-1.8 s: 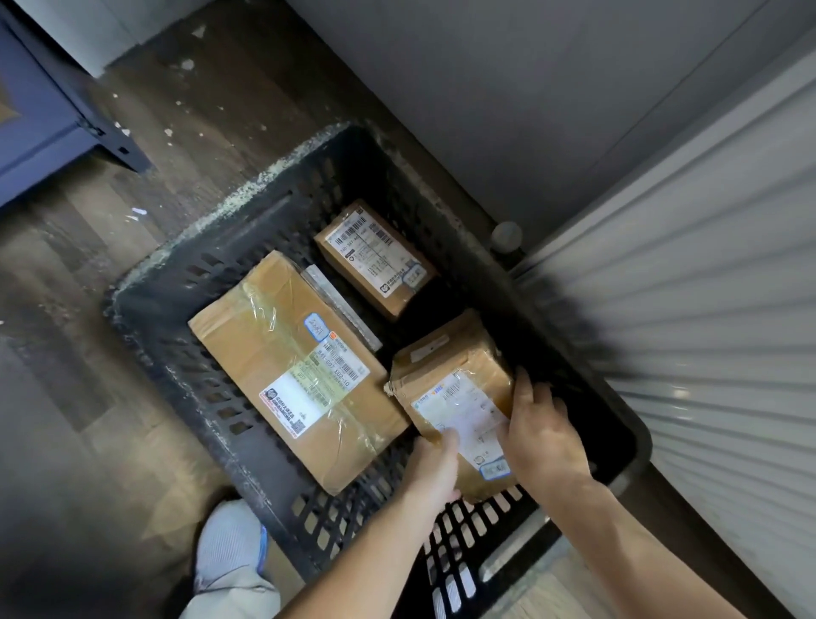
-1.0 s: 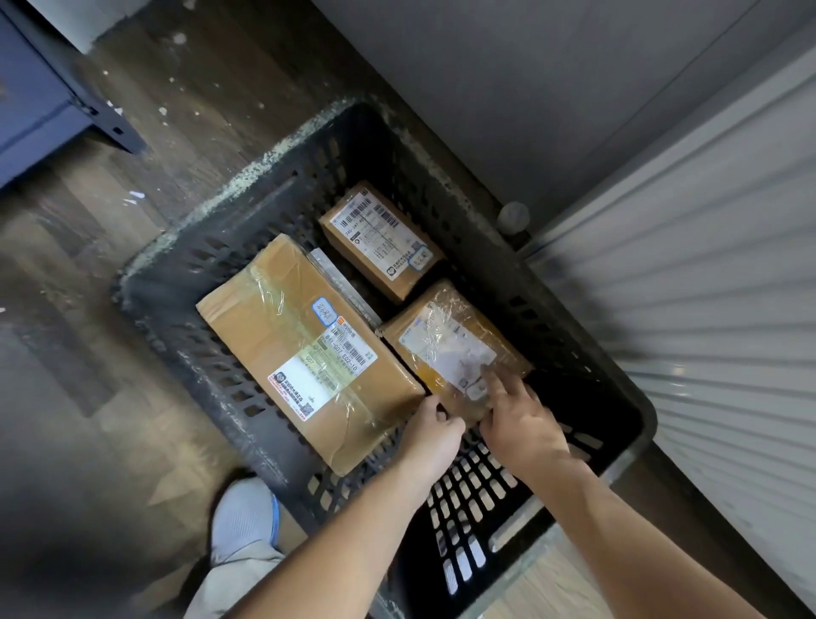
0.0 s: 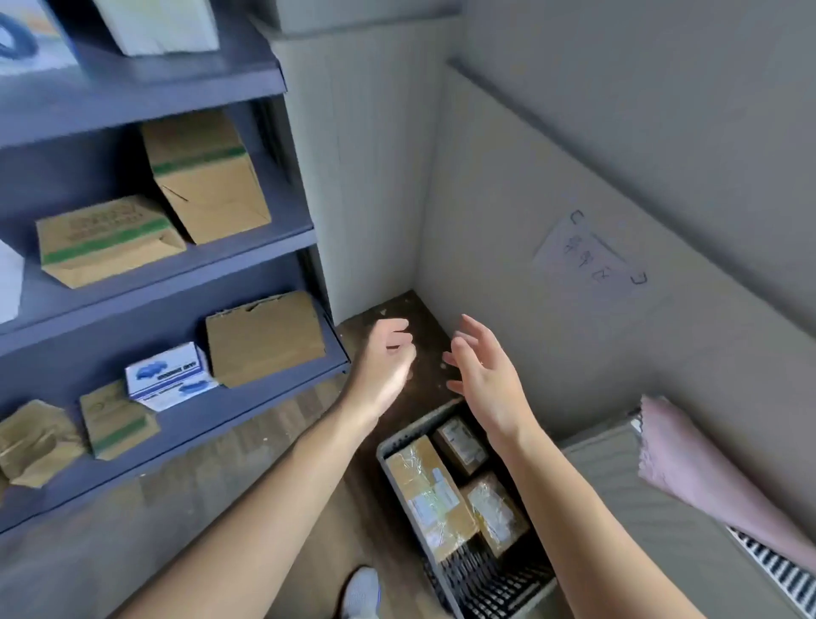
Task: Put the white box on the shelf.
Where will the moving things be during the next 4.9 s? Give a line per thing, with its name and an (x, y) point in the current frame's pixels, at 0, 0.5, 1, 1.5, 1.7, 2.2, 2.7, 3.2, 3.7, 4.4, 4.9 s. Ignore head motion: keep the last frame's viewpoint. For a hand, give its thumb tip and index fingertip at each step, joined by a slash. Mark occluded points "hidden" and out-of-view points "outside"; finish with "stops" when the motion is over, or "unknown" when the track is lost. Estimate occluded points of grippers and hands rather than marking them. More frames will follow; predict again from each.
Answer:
left hand: (405, 345)/(407, 319) outside unknown
right hand: (458, 335)/(460, 309) (44, 340)/(18, 235) unknown

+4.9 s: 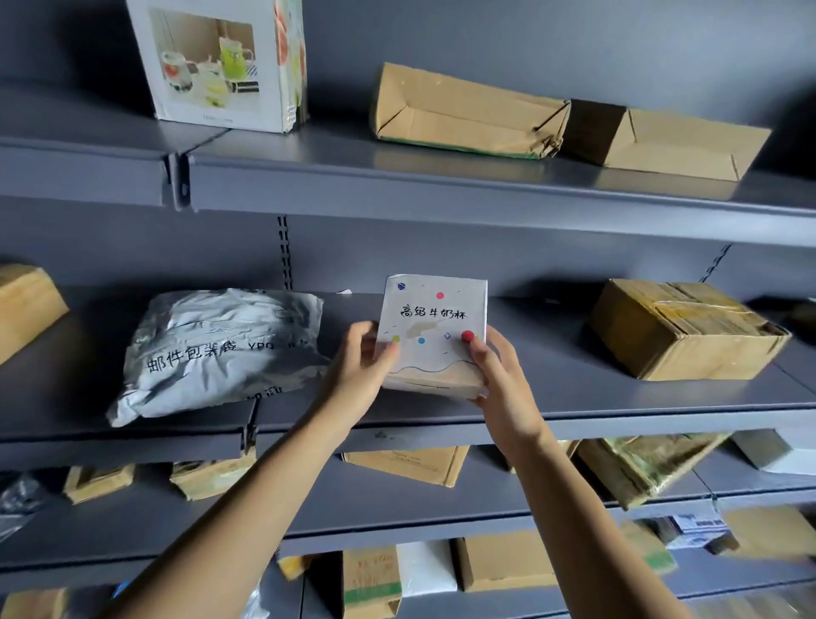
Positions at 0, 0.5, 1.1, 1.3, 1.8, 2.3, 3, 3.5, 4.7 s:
white box with colored dots: (433, 334) (466, 327) (443, 329) (428, 326) (444, 335) (448, 336) (440, 330) (434, 331) (447, 333)
left hand: (401, 343)/(386, 330) (484, 352)/(445, 314) (438, 346)/(434, 329) (419, 337)/(430, 336) (438, 336)/(415, 319) (431, 350)/(422, 324) (467, 349)/(424, 314) (413, 329)/(438, 332) (434, 349)/(422, 324)
right hand: (463, 333)/(460, 326) (504, 334)/(494, 319) (502, 350)/(461, 328) (489, 351)/(468, 323) (481, 350)/(479, 330) (506, 355)/(480, 325) (478, 357)/(481, 320) (488, 348)/(472, 338) (489, 338)/(483, 322)

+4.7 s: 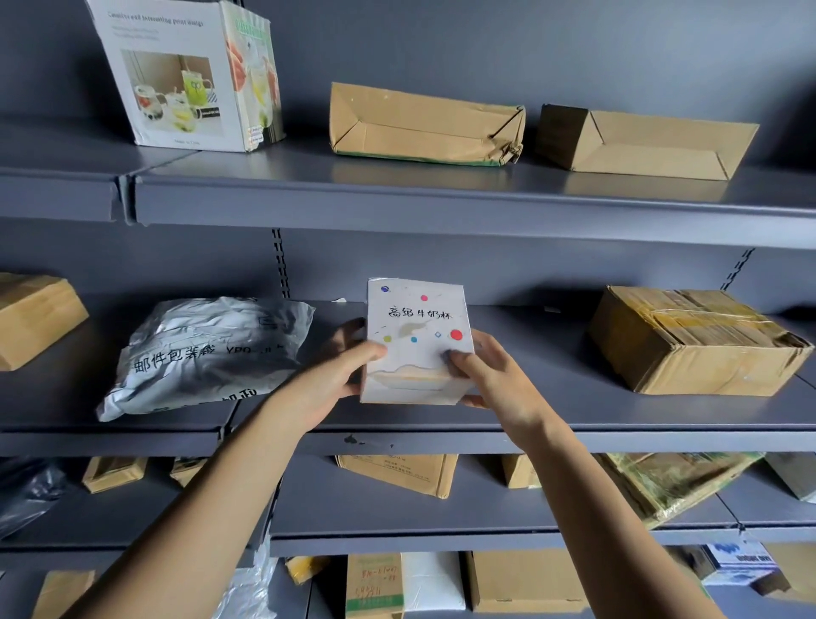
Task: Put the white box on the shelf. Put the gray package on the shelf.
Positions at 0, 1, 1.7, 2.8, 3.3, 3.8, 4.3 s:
gray plastic mailer package: (207, 355) (207, 355) (207, 355) (182, 353) (211, 376) (215, 403) (167, 458)
left hand: (388, 355)/(389, 331) (376, 361)/(379, 335) (357, 346)/(357, 320) (181, 367)/(194, 359) (169, 373)/(161, 376) (161, 408)/(141, 403) (109, 506)/(92, 444)
right hand: (452, 346)/(449, 330) (447, 346)/(452, 329) (423, 346)/(415, 319) (227, 378)/(261, 368) (294, 399)/(286, 381) (283, 437)/(299, 389) (241, 449)/(245, 432)

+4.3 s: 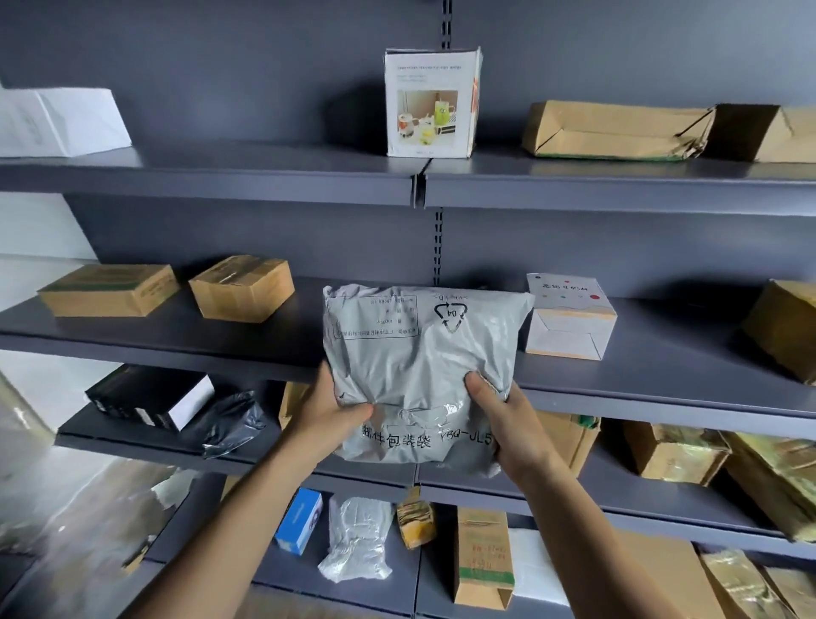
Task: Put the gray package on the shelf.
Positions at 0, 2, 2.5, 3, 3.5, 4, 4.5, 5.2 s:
gray plastic mailer package: (421, 374) (356, 374) (364, 346) (363, 357) (406, 341) (415, 340) (366, 361) (395, 325)
left hand: (369, 409)/(356, 365) (307, 363)/(320, 370) (327, 334)/(315, 334) (336, 347)/(339, 352) (344, 363)/(337, 342) (337, 359)/(331, 337) (302, 339)/(293, 320) (349, 353)/(356, 327)
right hand: (467, 376)/(459, 369) (422, 368)/(424, 355) (373, 410)/(399, 360) (356, 368)/(359, 371) (415, 385)/(431, 363) (428, 379)/(437, 354) (423, 348)/(415, 348) (405, 348)/(431, 315)

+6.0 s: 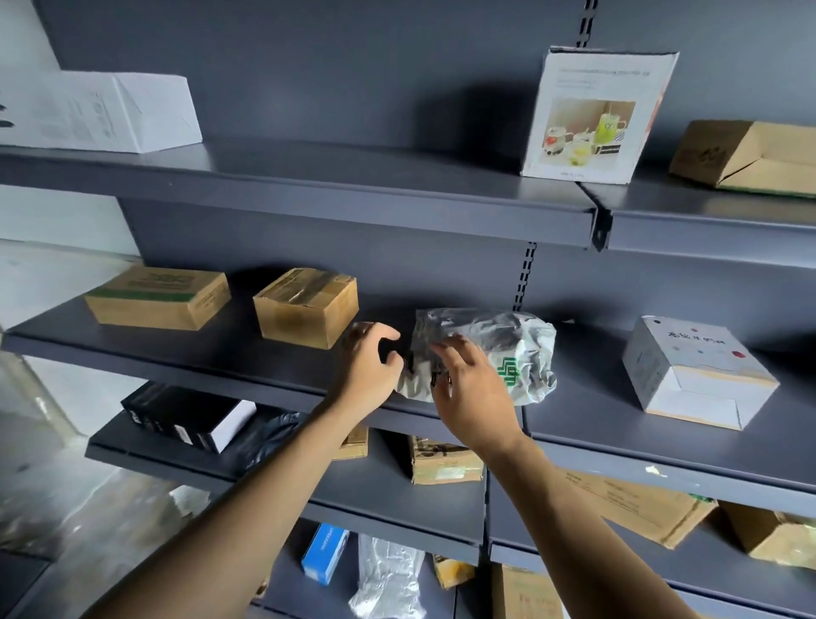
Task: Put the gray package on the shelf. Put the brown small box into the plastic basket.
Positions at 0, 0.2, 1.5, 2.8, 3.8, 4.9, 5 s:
small brown box with barcode label: (306, 308) (306, 308) (300, 314) (254, 345) (274, 347) outside outside
left hand: (390, 353)/(396, 338) (347, 345)/(353, 332) (246, 330)/(243, 306) (177, 345)/(239, 359) (170, 367)/(231, 347) outside unknown
right hand: (446, 378)/(434, 344) (393, 359)/(384, 325) (291, 314)/(334, 311) (260, 366)/(277, 366) (287, 364)/(281, 348) outside unknown

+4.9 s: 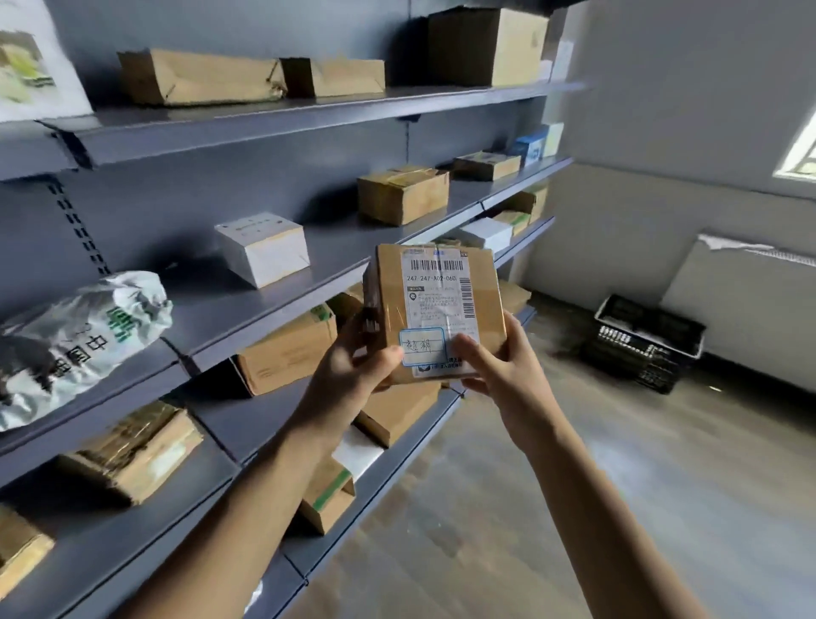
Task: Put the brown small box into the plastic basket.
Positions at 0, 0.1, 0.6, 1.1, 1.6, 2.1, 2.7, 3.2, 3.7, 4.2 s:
small brown box with barcode label: (436, 313) (485, 302) (593, 235) (660, 204) (728, 180) (704, 176) (695, 194) (692, 239) (657, 301) (627, 316)
left hand: (402, 350)/(403, 317) (453, 335)/(453, 305) (570, 250)/(568, 243) (640, 209)/(645, 202) (713, 188)/(714, 181) (697, 178)/(691, 177) (691, 190)/(687, 194) (695, 238)/(685, 238) (660, 291)/(654, 294) (618, 310)/(617, 310)
right hand: (453, 340)/(470, 309) (499, 330)/(509, 300) (606, 251)/(616, 239) (667, 214)/(678, 209) (738, 185)/(744, 186) (711, 179)/(717, 180) (702, 195)/(706, 196) (700, 236)/(702, 241) (667, 298)/(668, 306) (636, 319)/(636, 322)

